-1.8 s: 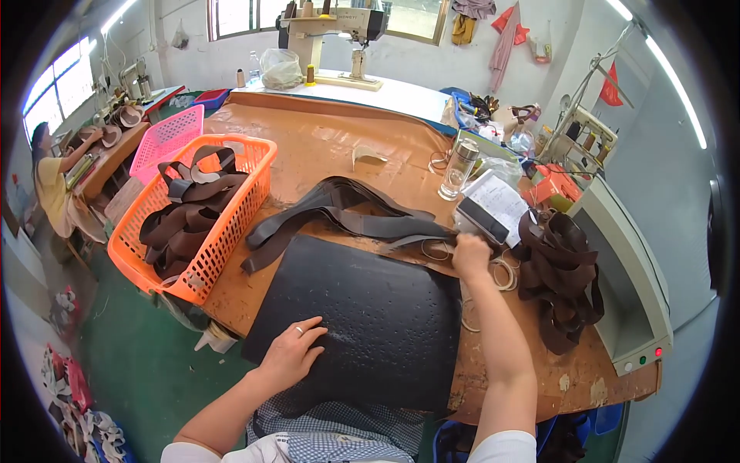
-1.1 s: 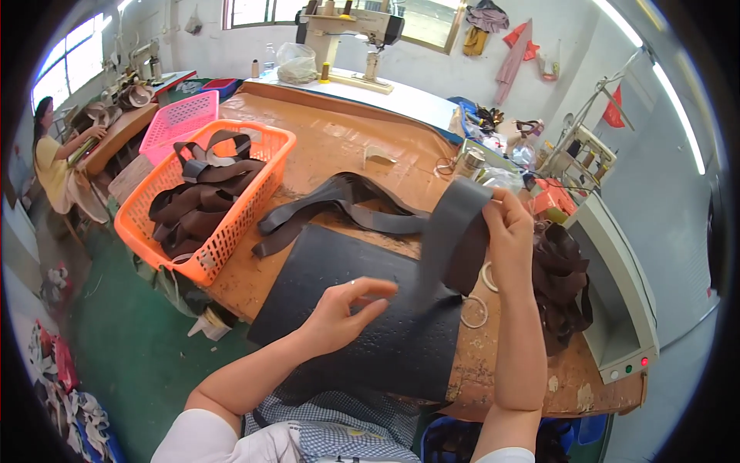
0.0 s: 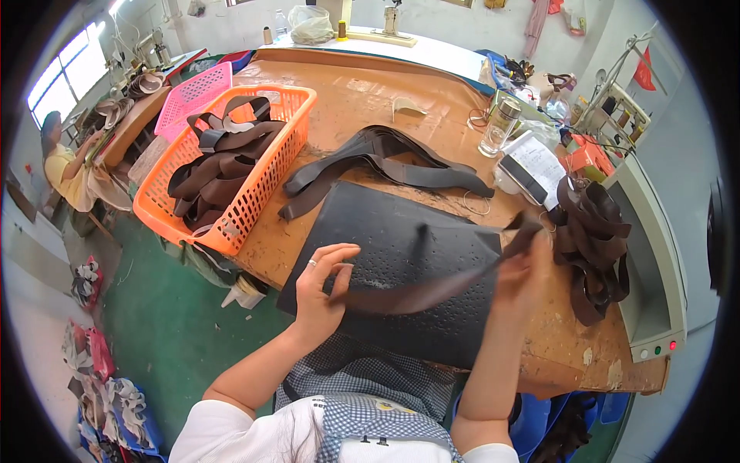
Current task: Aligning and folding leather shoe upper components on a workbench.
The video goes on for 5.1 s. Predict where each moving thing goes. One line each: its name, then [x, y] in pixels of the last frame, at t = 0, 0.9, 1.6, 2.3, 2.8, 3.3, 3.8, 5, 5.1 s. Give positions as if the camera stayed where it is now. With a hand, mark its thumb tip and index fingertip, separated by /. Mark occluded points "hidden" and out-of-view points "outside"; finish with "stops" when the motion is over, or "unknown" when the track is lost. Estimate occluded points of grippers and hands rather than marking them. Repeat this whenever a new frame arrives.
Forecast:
brown and grey leather strip: [445, 288] [516, 199] [427, 285] [418, 281] [426, 296] [429, 295] [431, 290] [442, 289] [441, 285]
brown leather shoe upper loop: [229, 127] [229, 127] [229, 127] [229, 127] [225, 127] [240, 71] [289, 191] [339, 304] [332, 296]
left hand: [347, 270]/[357, 252] [401, 304]/[410, 293] [393, 306]/[385, 310] [389, 287]/[384, 298] [256, 156]/[250, 154] [219, 57]/[217, 65] [289, 213]/[300, 197] [282, 342]/[283, 337] [284, 334]/[279, 330]
right hand: [541, 237]/[536, 223] [531, 228]/[526, 216] [401, 309]/[401, 299] [397, 310]/[400, 295] [400, 319]/[402, 311] [396, 322]/[395, 315] [408, 315]/[408, 307] [408, 304]/[411, 293] [411, 298]/[414, 290]

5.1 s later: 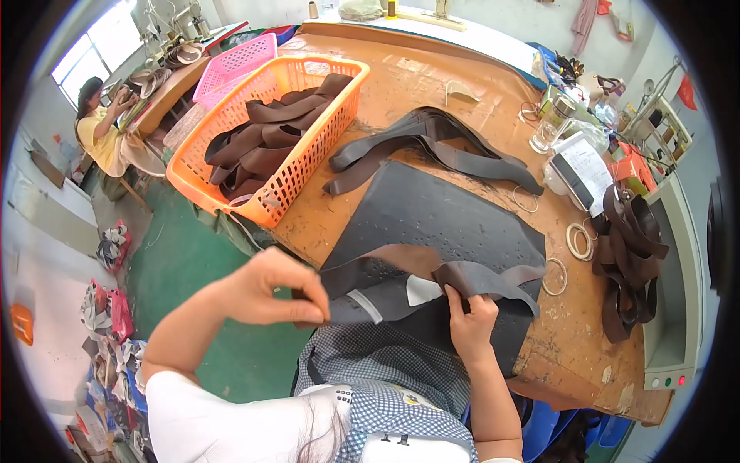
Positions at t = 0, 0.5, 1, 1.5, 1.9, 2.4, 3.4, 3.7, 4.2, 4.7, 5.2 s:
brown and grey leather strip: [483, 280] [502, 289] [484, 301] [478, 322] [408, 321] [449, 310] [409, 349] stops
brown leather shoe upper loop: [379, 284] [388, 217] [392, 189] [411, 191] [442, 246] [429, 206] [450, 286] [445, 288] stops
left hand: [321, 318]/[316, 314] [464, 168]/[452, 167] [345, 224]/[353, 200] [405, 186]/[415, 176] [407, 279]/[419, 264] [416, 202]/[422, 189] [421, 324]/[420, 313] [418, 323]/[423, 305] [417, 320]/[420, 306] stops
right hand: [451, 290]/[456, 282] [475, 306]/[474, 295] [465, 316]/[465, 300] [493, 341]/[480, 324] [432, 271]/[424, 261] [448, 321]/[443, 309] [437, 325]/[437, 304] [437, 324]/[436, 305] [437, 325]/[435, 303] [434, 326]/[435, 301] [431, 328]/[434, 304]

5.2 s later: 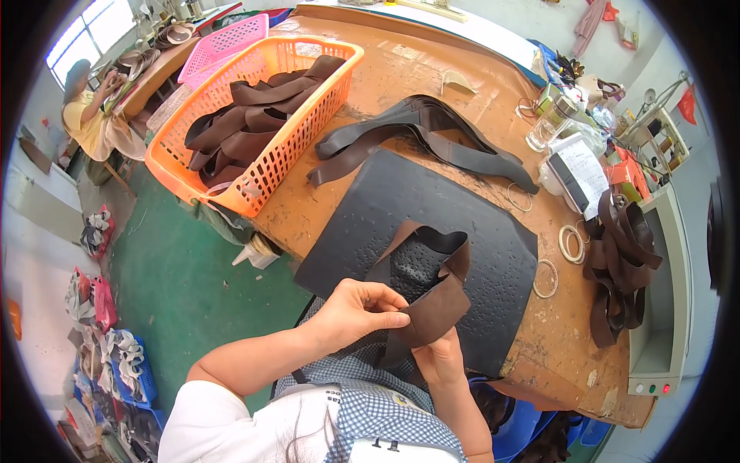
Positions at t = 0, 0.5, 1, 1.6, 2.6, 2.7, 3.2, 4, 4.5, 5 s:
brown and grey leather strip: [397, 350] [407, 350] [416, 348] [443, 279] [459, 275] [464, 276] [468, 295] [459, 300] [454, 299] [448, 301]
brown leather shoe upper loop: [437, 296] [438, 300] [430, 291] [447, 303] [433, 315] [434, 313] [437, 319] [436, 322] [438, 319] [441, 312]
left hand: [405, 319]/[405, 309] [404, 334]/[399, 320] [397, 331]/[392, 318] [399, 339]/[390, 327] [397, 330]/[399, 315] [395, 329]/[396, 315] [396, 329]/[402, 315] [399, 331]/[405, 317] [413, 324]/[414, 312] [417, 321]/[418, 308]
right hand: [418, 329]/[421, 303] [434, 325]/[441, 304] [432, 316]/[446, 299] [436, 323]/[440, 298] [465, 302]/[467, 287] [455, 306]/[457, 290] [456, 310]/[461, 296] [454, 313]/[456, 302] [451, 315]/[456, 305] [433, 319]/[442, 306]

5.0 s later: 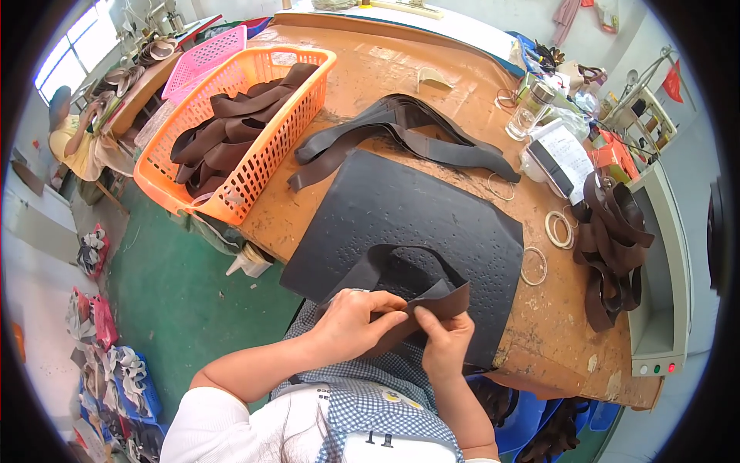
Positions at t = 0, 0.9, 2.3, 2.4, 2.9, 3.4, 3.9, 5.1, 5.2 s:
brown and grey leather strip: [432, 294] [440, 295] [422, 299] [421, 299] [415, 287] [409, 274] [403, 262] stops
brown leather shoe upper loop: [425, 306] [417, 309] [408, 315] [408, 316] [408, 302] [415, 242] [458, 282] [452, 294] [452, 292]
left hand: [401, 316]/[402, 303] [402, 316]/[398, 313] [403, 321]/[404, 309] [403, 322]/[406, 309] [405, 330]/[406, 326] [378, 303]/[384, 293] [403, 316]/[395, 269] [418, 335]/[408, 288] [420, 333]/[408, 287]
right hand: [419, 314]/[427, 300] [439, 303]/[448, 292] [428, 307]/[433, 303] [429, 307]/[434, 303] [430, 272]/[464, 252] [511, 209]/[521, 195] [421, 335]/[427, 321] [403, 347]/[430, 341] [403, 348]/[432, 342]

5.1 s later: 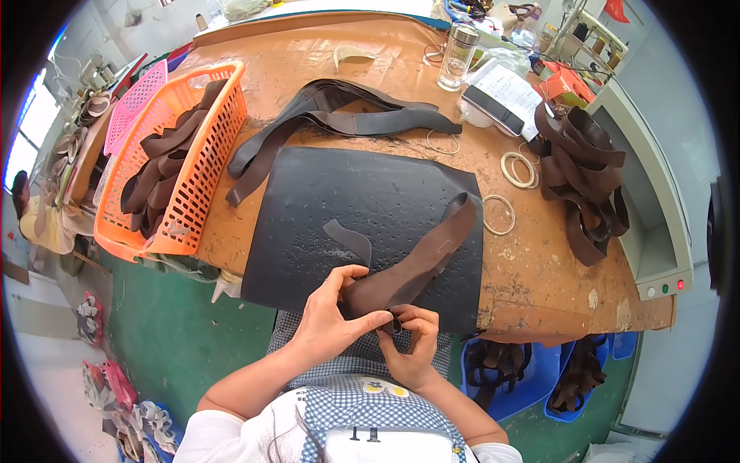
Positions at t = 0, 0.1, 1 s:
brown leather shoe upper loop: [410, 266] [411, 264] [344, 234]
left hand: [384, 318]/[362, 272] [385, 315]/[362, 271] [332, 250]/[303, 209]
right hand: [378, 332]/[402, 320] [378, 333]/[403, 321] [358, 320]/[372, 277]

